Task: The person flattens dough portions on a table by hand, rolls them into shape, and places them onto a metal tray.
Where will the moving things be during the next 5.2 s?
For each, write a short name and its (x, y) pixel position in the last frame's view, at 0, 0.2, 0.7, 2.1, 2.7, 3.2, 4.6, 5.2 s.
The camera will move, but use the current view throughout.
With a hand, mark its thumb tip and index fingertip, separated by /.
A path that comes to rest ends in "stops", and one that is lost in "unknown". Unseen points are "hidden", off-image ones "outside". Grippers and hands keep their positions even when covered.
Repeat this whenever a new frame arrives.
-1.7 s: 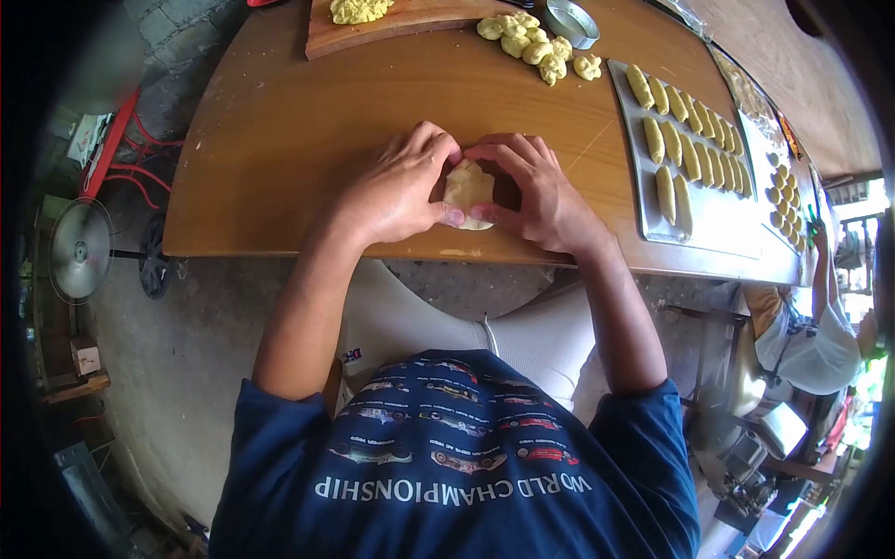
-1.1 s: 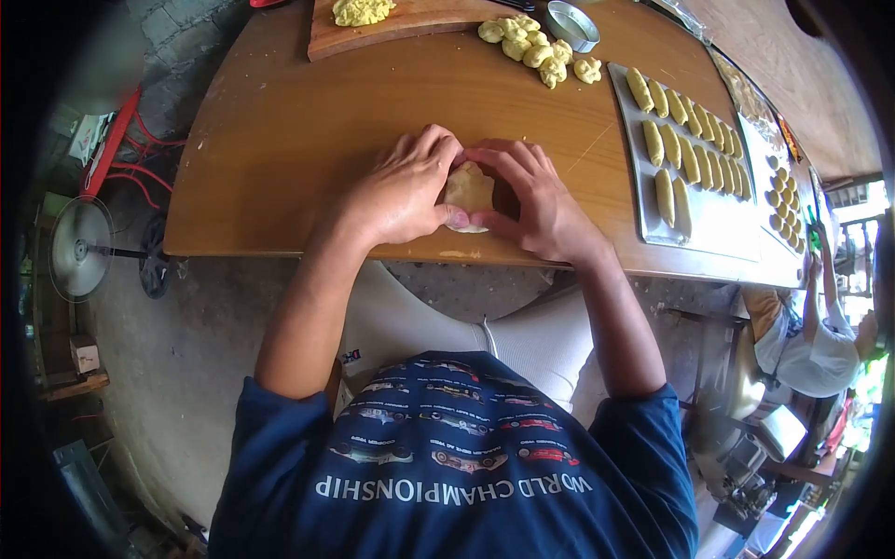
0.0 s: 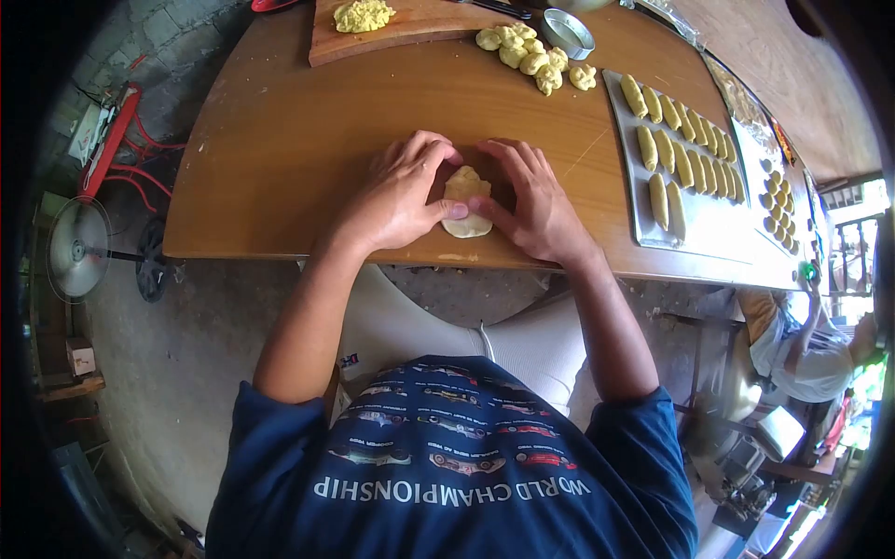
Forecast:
left hand: (454, 208)/(452, 160) (456, 211)/(451, 161) (457, 219)/(451, 163) (455, 184)/(449, 149) (455, 169)/(444, 136) (456, 159)/(446, 127) (447, 181)/(441, 143) (450, 189)/(437, 143)
right hand: (472, 204)/(484, 143) (470, 209)/(480, 146) (470, 212)/(475, 151) (469, 186)/(489, 124) (466, 170)/(483, 119) (467, 162)/(482, 114) (467, 185)/(489, 136) (485, 180)/(498, 136)

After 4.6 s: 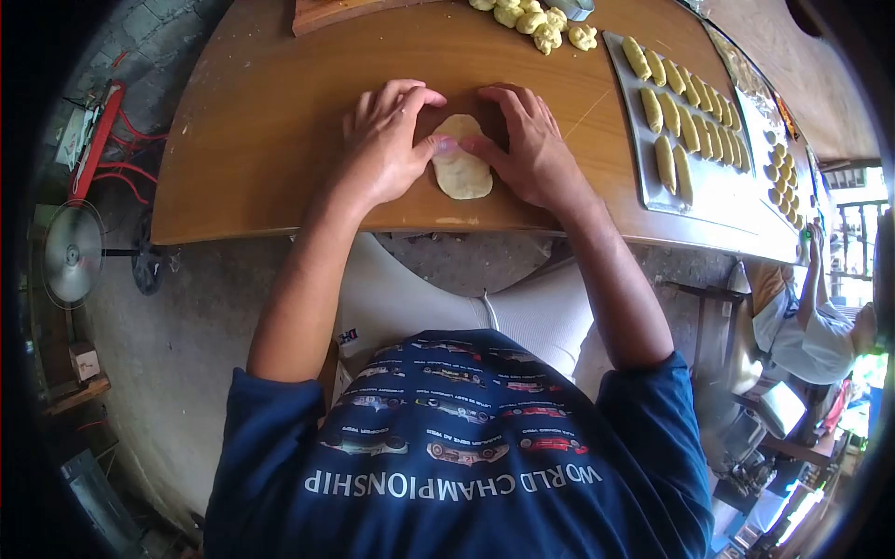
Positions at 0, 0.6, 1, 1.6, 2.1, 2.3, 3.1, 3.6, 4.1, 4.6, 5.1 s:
left hand: (442, 142)/(435, 103) (446, 150)/(429, 103) (456, 156)/(441, 110) (457, 221)/(454, 148) (453, 225)/(448, 143) (453, 229)/(447, 144) (449, 236)/(459, 151) (441, 247)/(458, 160) (452, 239)/(444, 129) (457, 231)/(467, 110) (449, 237)/(463, 124)
right hand: (464, 146)/(486, 94) (483, 139)/(495, 94) (472, 153)/(491, 101) (466, 215)/(471, 144) (473, 232)/(463, 154) (471, 233)/(460, 155) (488, 225)/(471, 163) (484, 234)/(469, 172) (477, 246)/(457, 182) (472, 248)/(448, 186) (474, 253)/(449, 189)

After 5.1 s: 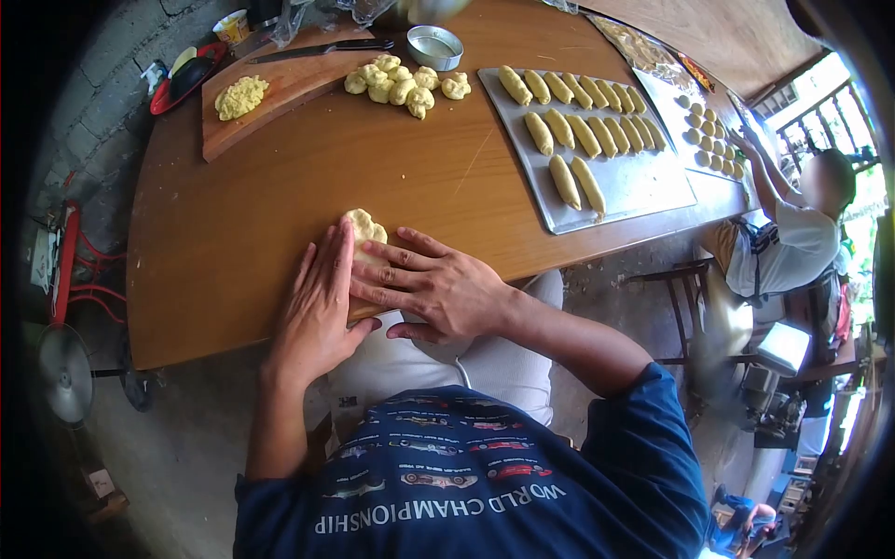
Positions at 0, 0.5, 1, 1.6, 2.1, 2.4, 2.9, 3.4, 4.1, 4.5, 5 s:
left hand: (371, 321)/(348, 223) (376, 316)/(344, 220) (436, 290)/(372, 217) (421, 257)/(359, 210) (424, 274)/(371, 218) (420, 279)/(376, 223) (419, 262)/(364, 210) (414, 260)/(356, 205) (415, 267)/(368, 209) (415, 263)/(372, 208) (422, 301)/(372, 232)
right hand: (391, 333)/(352, 285) (389, 332)/(351, 287) (365, 163)/(359, 185) (353, 101)/(368, 118) (353, 95)/(363, 113) (354, 100)/(366, 120) (355, 98)/(367, 120) (357, 104)/(357, 121) (349, 103)/(371, 130) (349, 104)/(369, 129) (348, 106)/(360, 126)

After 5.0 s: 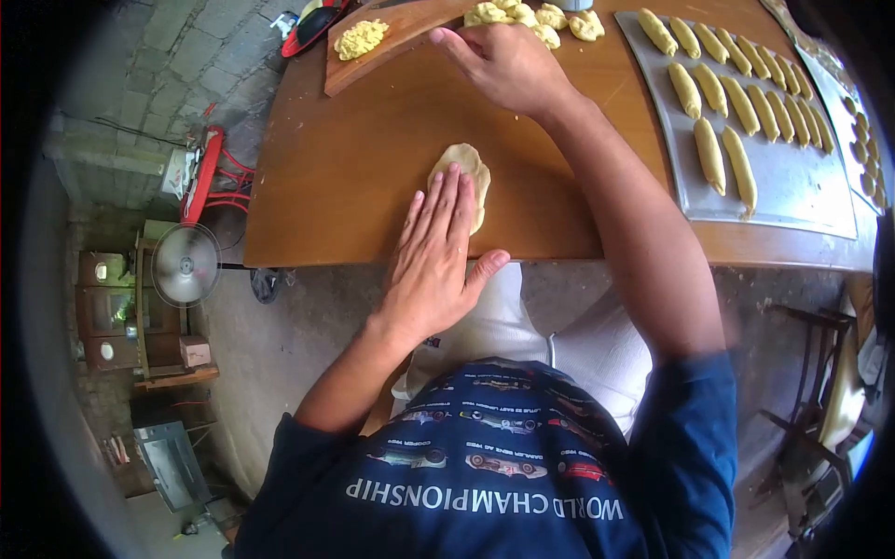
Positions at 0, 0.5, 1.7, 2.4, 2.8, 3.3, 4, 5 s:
left hand: (507, 260)/(463, 173) (521, 273)/(476, 168) (511, 277)/(464, 172) (452, 174)/(423, 120) (451, 171)/(432, 116) (457, 161)/(434, 111) (449, 154)/(430, 113) (493, 246)/(453, 165)

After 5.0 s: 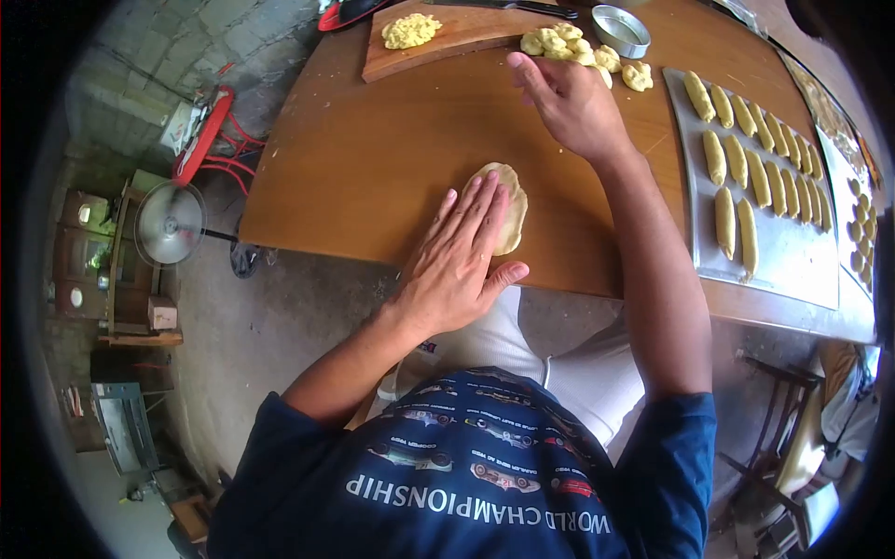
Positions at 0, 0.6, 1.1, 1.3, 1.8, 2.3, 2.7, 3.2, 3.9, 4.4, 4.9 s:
flattened dough piece: (495, 210) (500, 208) (494, 210) (491, 210) (492, 208) (493, 207) (491, 209) (491, 211) (484, 210) (487, 211) (475, 205)
left hand: (526, 272)/(500, 186) (539, 267)/(499, 177) (510, 279)/(477, 203) (478, 289)/(450, 218) unknown
right hand: (505, 60)/(525, 83) (505, 63)/(525, 85) (509, 61)/(533, 86) (493, 71)/(517, 90) (496, 75)/(520, 92) (496, 71)/(529, 99) (498, 66)/(521, 94) (475, 220)/(461, 135) (463, 236)/(439, 137) (466, 249)/(446, 146) (435, 245)/(445, 146)

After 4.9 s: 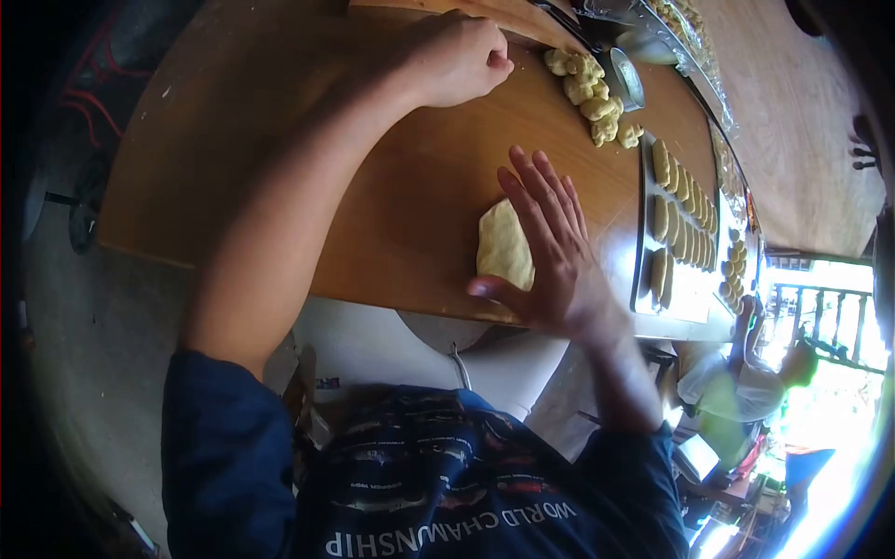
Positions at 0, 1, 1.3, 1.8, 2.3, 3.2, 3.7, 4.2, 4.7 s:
flattened dough piece: (508, 249) (506, 255) (509, 257) (537, 263) (541, 265) (549, 269) (550, 266) (553, 262) (559, 268)
left hand: (503, 64)/(481, 68) (464, 29)/(447, 42) (465, 31)/(450, 39) (574, 182)/(587, 145) (558, 256)/(566, 185) (552, 284)/(556, 214) (552, 293)/(560, 229) (550, 309)/(556, 243) (553, 314)/(565, 249)
right hand: (463, 294)/(497, 172) (448, 131)/(499, 72) (448, 152)/(501, 83) (640, 172)/(656, 153) (629, 106)/(630, 98) (655, 124)/(652, 107) (657, 125)/(653, 109) (640, 120)/(639, 105) (646, 119)/(642, 105)

